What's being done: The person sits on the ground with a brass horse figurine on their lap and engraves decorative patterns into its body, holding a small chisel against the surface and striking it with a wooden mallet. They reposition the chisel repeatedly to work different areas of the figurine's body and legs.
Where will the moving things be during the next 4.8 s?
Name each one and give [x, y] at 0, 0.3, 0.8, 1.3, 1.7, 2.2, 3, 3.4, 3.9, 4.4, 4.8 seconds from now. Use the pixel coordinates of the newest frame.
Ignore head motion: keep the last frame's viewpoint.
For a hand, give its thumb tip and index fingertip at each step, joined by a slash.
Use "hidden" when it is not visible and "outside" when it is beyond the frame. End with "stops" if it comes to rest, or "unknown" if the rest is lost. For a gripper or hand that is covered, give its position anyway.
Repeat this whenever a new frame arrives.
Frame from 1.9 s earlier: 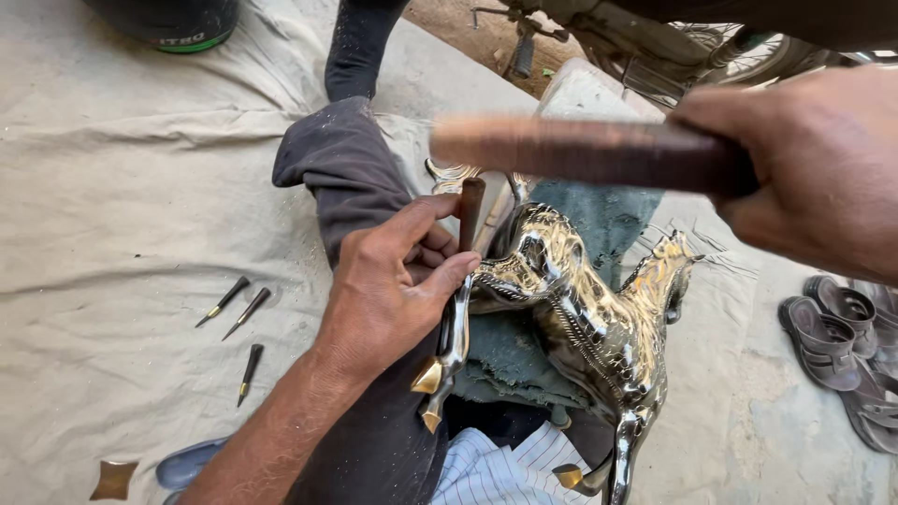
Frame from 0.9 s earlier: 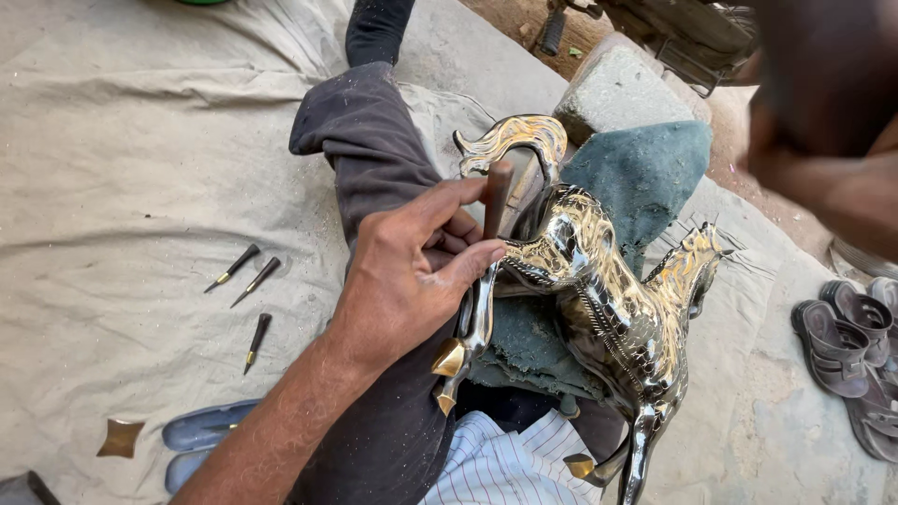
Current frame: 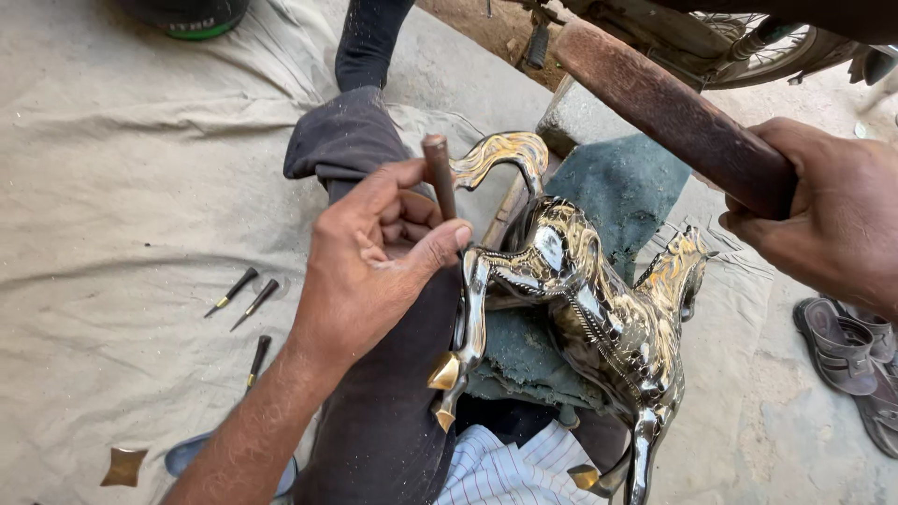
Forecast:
small brown engraving chisel: [443, 189] [483, 191] [471, 187] [480, 191] [466, 184] [475, 185] [479, 189] [491, 195] [491, 202] [495, 231] [397, 287]
flat wooden mallet: [688, 123] [708, 98] [817, 48] [868, 58] [872, 46] [878, 13] [817, 5] [754, 23] [810, 49] [700, 147] [774, 276]
left hand: [463, 228]/[451, 166] [481, 228]/[478, 168] [479, 220]/[471, 163] [482, 230]/[473, 166] [477, 217]/[462, 167] [486, 220]/[469, 159] [492, 220]/[476, 162] [498, 233]/[489, 174] [495, 245]/[483, 185] [496, 267]/[487, 193] [419, 326]/[404, 253]
right hand: [724, 222]/[730, 170] [735, 200]/[744, 135] [741, 151]/[767, 137] [758, 88]/[818, 5] [759, 86]/outside [747, 58]/[782, 37] [721, 86]/outside [732, 123]/[730, 59] [748, 157]/[760, 117] [820, 246]/[820, 190] [716, 376]/[722, 340]

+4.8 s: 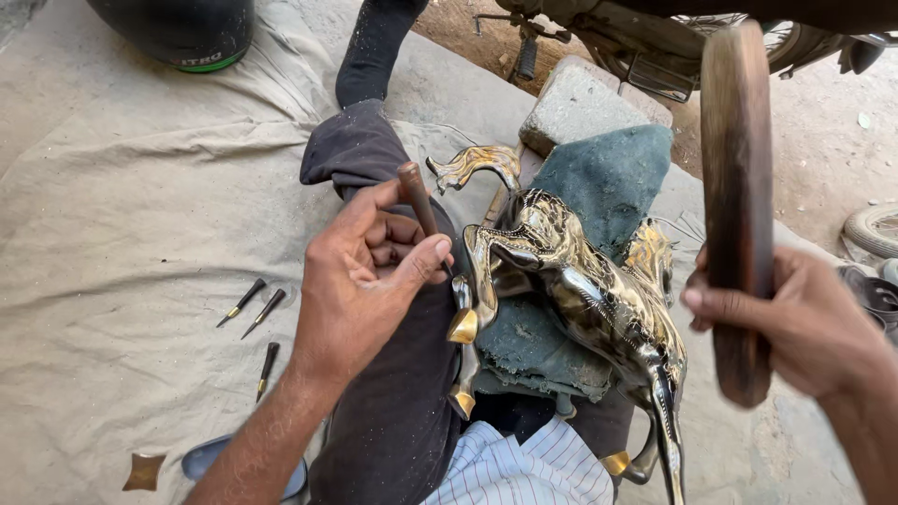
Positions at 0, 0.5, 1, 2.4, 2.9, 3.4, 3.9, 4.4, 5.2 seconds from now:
brass horse figurine: [589, 288] [570, 296] [597, 319] [582, 314] [587, 326] [586, 330] [558, 363] [548, 389] [519, 420]
small brown engraving chisel: [424, 210] [426, 289] [427, 384] [511, 221] [438, 317] [457, 253] [407, 423] [373, 427] [412, 412]
flat wooden mallet: [738, 217] [620, 390] [574, 418] [622, 432] [711, 431] [703, 411] [705, 433] [669, 495] [688, 376]
left hand: [443, 240]/[428, 185] [452, 310]/[442, 275] [445, 407]/[439, 379] [523, 246]/[516, 226] [465, 343]/[449, 324] [477, 271]/[461, 246] [426, 438]/[412, 410] [392, 444]/[382, 422] [424, 440]/[408, 392]
right hand: [694, 306]/[700, 281] [579, 472]/[596, 431] [573, 496]/[595, 439] [547, 484]/[570, 448] [633, 482]/[637, 430] [615, 426]/[635, 404] [637, 464]/[646, 433] [635, 495]/[646, 475] [637, 420]/[661, 358]

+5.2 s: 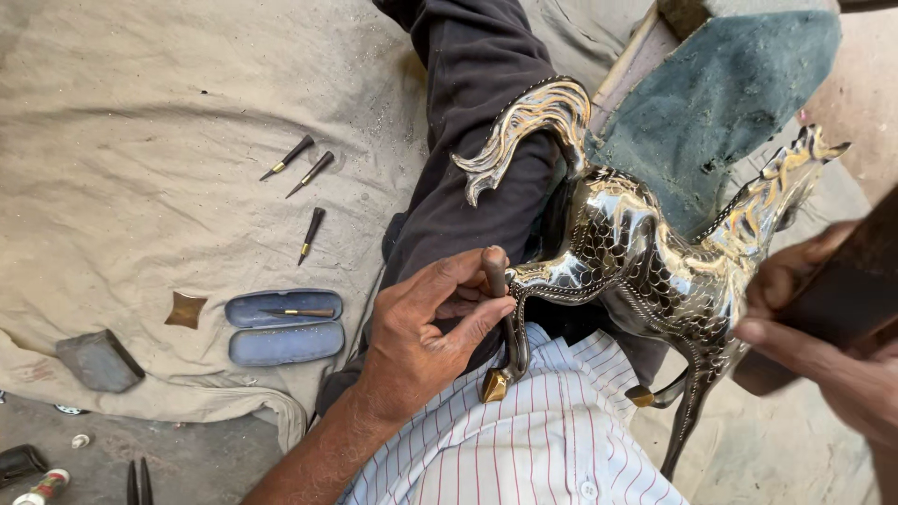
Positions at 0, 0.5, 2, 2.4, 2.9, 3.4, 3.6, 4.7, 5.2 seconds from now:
small brown engraving chisel: [497, 276] [499, 285] [513, 312] [516, 317] [523, 321] [523, 326] [523, 318] [544, 332] [547, 331]
flat wooden mallet: [835, 288] [669, 183] [694, 227] [679, 264] [704, 261] [683, 303] [701, 267] [684, 321] [687, 318]
left hand: [505, 309]/[497, 254] [512, 312]/[501, 265] [519, 334]/[510, 293] [521, 339]/[495, 282] [528, 346]/[517, 302] [530, 348]/[524, 299] [531, 345]/[519, 299] [544, 357]/[542, 313] [546, 358]/[541, 314]
right hand: [745, 330]/[801, 266] [752, 242]/[737, 176] [763, 303]/[755, 232] [780, 312]/[755, 238] [791, 318]/[767, 256] [778, 332]/[753, 267] [781, 332]/[757, 267] [758, 355]/[744, 304] [761, 360]/[744, 306]

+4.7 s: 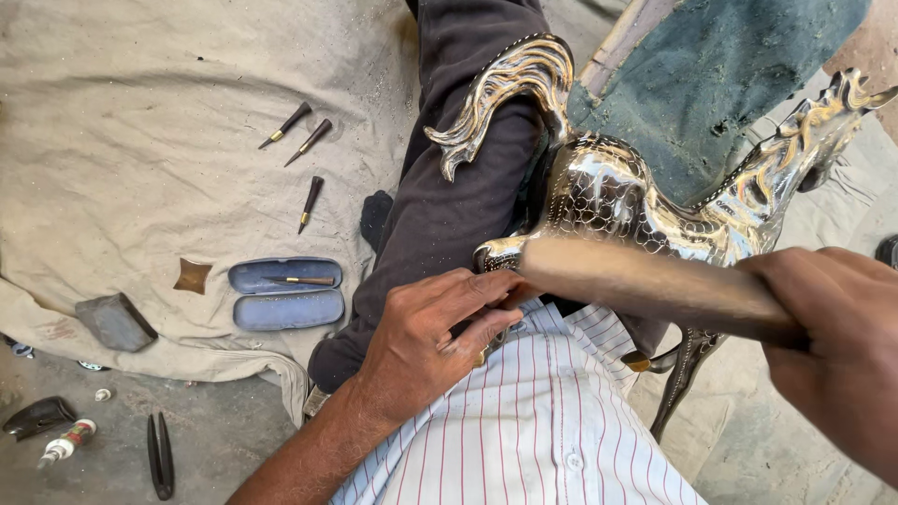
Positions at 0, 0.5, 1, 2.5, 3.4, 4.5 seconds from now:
small brown engraving chisel: [515, 297] [519, 297] [515, 294] [462, 275] [489, 283] [498, 287]
flat wooden mallet: [673, 290] [676, 288] [693, 282] [841, 230] [637, 183] [644, 265]
left hand: [516, 323]/[513, 278] [517, 325]/[512, 279] [513, 329]/[511, 281] [478, 305]/[468, 262] [506, 304]/[488, 269] [513, 309]/[494, 265]
right hand: [749, 327]/[737, 273] [752, 332]/[736, 275] [749, 339]/[752, 291] [744, 291]/[786, 227] [722, 272]/[697, 174] [734, 301]/[699, 206]

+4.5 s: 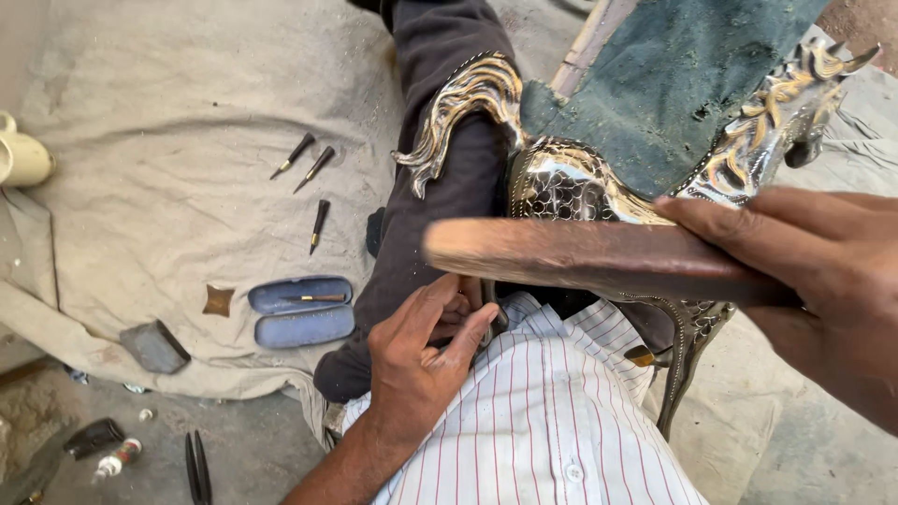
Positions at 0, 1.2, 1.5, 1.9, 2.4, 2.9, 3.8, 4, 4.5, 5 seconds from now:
small brown engraving chisel: [473, 293] [499, 309] [503, 309] [503, 322] [508, 321] [512, 319] [511, 342] [503, 337] [496, 352] [493, 347]
flat wooden mallet: [624, 261] [671, 269] [811, 211] [644, 331] [632, 329] [630, 331] [685, 355] [860, 320] [779, 376] [726, 339]
left hand: [490, 315]/[467, 271] [506, 337]/[493, 298] [508, 337]/[499, 288] [509, 336]/[501, 294] [513, 339]/[506, 296] [514, 347]/[507, 301] [498, 367]/[513, 326] [493, 366]/[512, 323] [487, 372]/[494, 340] [484, 369]/[501, 334]
right hand: [725, 293]/[673, 195] [716, 324]/[711, 255] [717, 355]/[742, 334] [700, 378]/[714, 341] [709, 388]/[724, 359] [686, 399]/[705, 364] [708, 417]/[730, 382] [717, 404]/[750, 383] [706, 405]/[742, 381] [728, 393]/[765, 373]

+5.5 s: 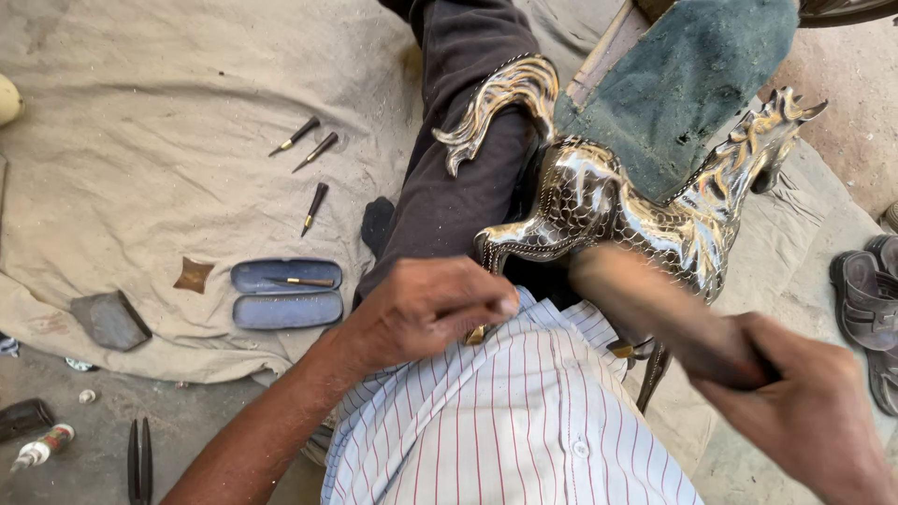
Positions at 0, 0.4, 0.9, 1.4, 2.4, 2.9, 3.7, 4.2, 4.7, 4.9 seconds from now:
small brown engraving chisel: [501, 306] [494, 283] [482, 279] [471, 256] [479, 255] [483, 254] [495, 260] [483, 252] stops
flat wooden mallet: [676, 317] [807, 303] [724, 217] [676, 210] [584, 220] [590, 225] [645, 104] [669, 155] [711, 102] [640, 150]
left hand: [501, 324]/[513, 295] [495, 312]/[499, 262] [489, 300]/[492, 269] [488, 271]/[472, 236] [491, 268]/[471, 244] [497, 267]/[485, 241] [507, 280]/[497, 241] [497, 272]/[479, 235] [499, 272]/[483, 241] [499, 276]/[481, 245]
right hand: [700, 375]/[723, 347] [694, 341]/[720, 300] [731, 288]/[766, 243] [736, 274]/[743, 205] [716, 218]/[671, 156] [703, 240]/[669, 196] [694, 204]/[704, 151] [731, 221]/[741, 182] [704, 187]/[736, 130] [718, 207]/[720, 140]

